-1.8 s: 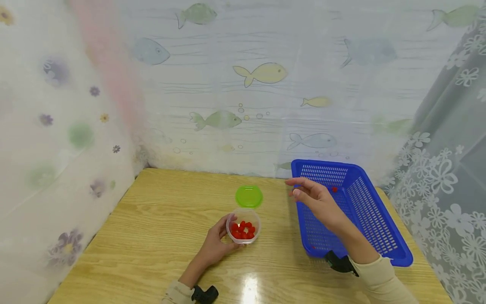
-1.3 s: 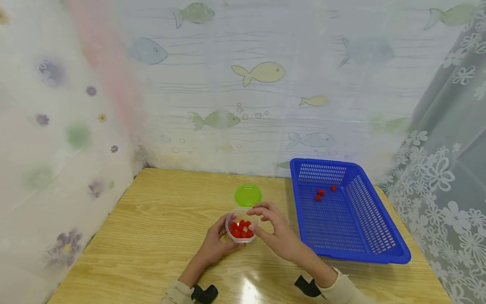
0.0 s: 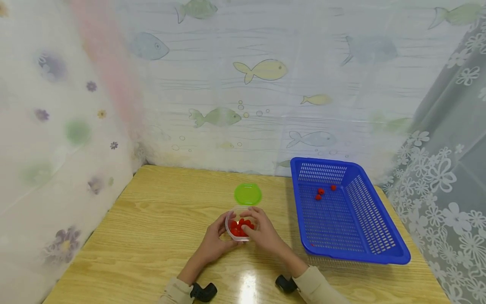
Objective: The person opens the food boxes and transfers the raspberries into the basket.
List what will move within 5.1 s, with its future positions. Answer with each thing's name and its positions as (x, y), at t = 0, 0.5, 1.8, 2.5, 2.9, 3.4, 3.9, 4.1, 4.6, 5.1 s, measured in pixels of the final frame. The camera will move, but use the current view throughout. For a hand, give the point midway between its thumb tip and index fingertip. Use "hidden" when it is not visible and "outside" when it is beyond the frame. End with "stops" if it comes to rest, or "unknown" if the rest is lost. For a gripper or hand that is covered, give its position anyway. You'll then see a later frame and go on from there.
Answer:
red raspberry: hidden hidden hidden (239, 224) (240, 221) (243, 211) (259, 202) (269, 201) (308, 182) (340, 165)
right hand: (239, 222) (235, 225) (234, 229) (233, 222) (234, 219) (241, 212) (257, 202) (268, 200) (306, 182) (339, 165)

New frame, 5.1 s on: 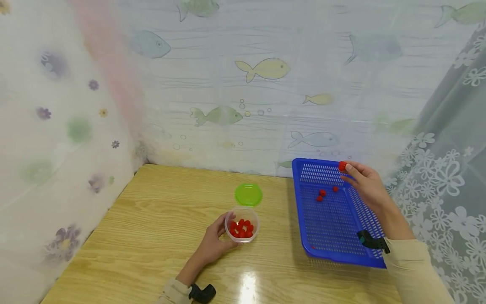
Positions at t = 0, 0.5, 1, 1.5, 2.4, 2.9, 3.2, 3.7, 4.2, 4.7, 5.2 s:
red raspberry: (342, 166) (346, 168) (346, 170) (314, 215) stops
right hand: (341, 166) (345, 171) (345, 171) (342, 169) (315, 176) (275, 199) (259, 206) (242, 210) (236, 217) (233, 223) (234, 224)

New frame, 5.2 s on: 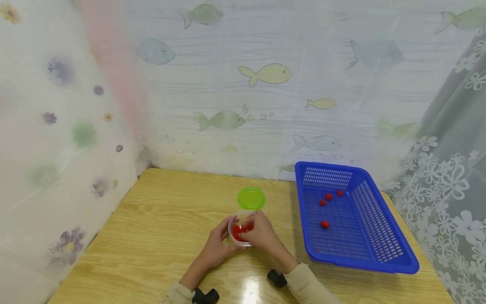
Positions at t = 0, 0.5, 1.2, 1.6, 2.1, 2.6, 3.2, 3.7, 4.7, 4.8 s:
red raspberry: hidden hidden hidden (246, 225) (243, 224) (244, 219) (245, 215) (247, 214) (272, 201) (278, 198)
right hand: (239, 234) (241, 234) (243, 233) (241, 231) (239, 226) (243, 221) (243, 216) (245, 216) (271, 204) (277, 200)

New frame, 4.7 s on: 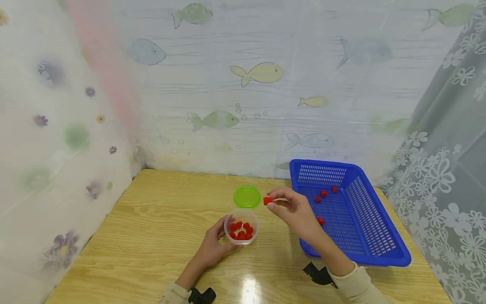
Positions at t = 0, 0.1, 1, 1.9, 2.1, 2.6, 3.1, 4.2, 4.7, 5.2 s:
red raspberry: (267, 200) (273, 197) (320, 169) (332, 170) (333, 171) (332, 230) stops
right hand: (266, 203) (272, 199) (317, 172) (329, 172) (330, 172) (331, 172) (328, 171) (269, 202) (251, 218) (242, 223)

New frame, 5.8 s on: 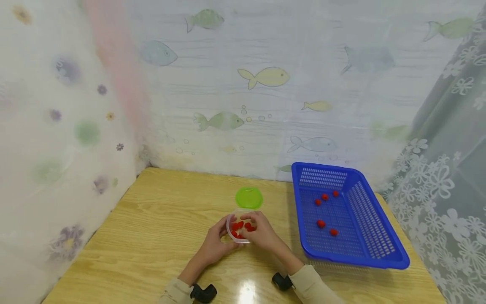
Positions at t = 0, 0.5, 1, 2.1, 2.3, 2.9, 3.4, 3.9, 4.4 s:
red raspberry: hidden hidden hidden hidden hidden hidden (242, 227) (239, 223) (246, 211)
right hand: (238, 225) (237, 229) (239, 227) (240, 232) (240, 233) (240, 229) (237, 235) (238, 225) (245, 212)

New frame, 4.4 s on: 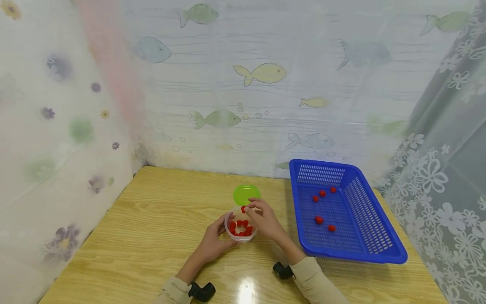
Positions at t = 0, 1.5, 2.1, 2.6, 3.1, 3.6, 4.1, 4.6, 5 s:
red raspberry: (244, 209) (260, 192) (282, 171) (300, 161) (314, 167) (326, 169) (330, 169) (311, 206) (311, 206)
right hand: (243, 210) (258, 192) (281, 172) (297, 163) (312, 167) (323, 169) stops

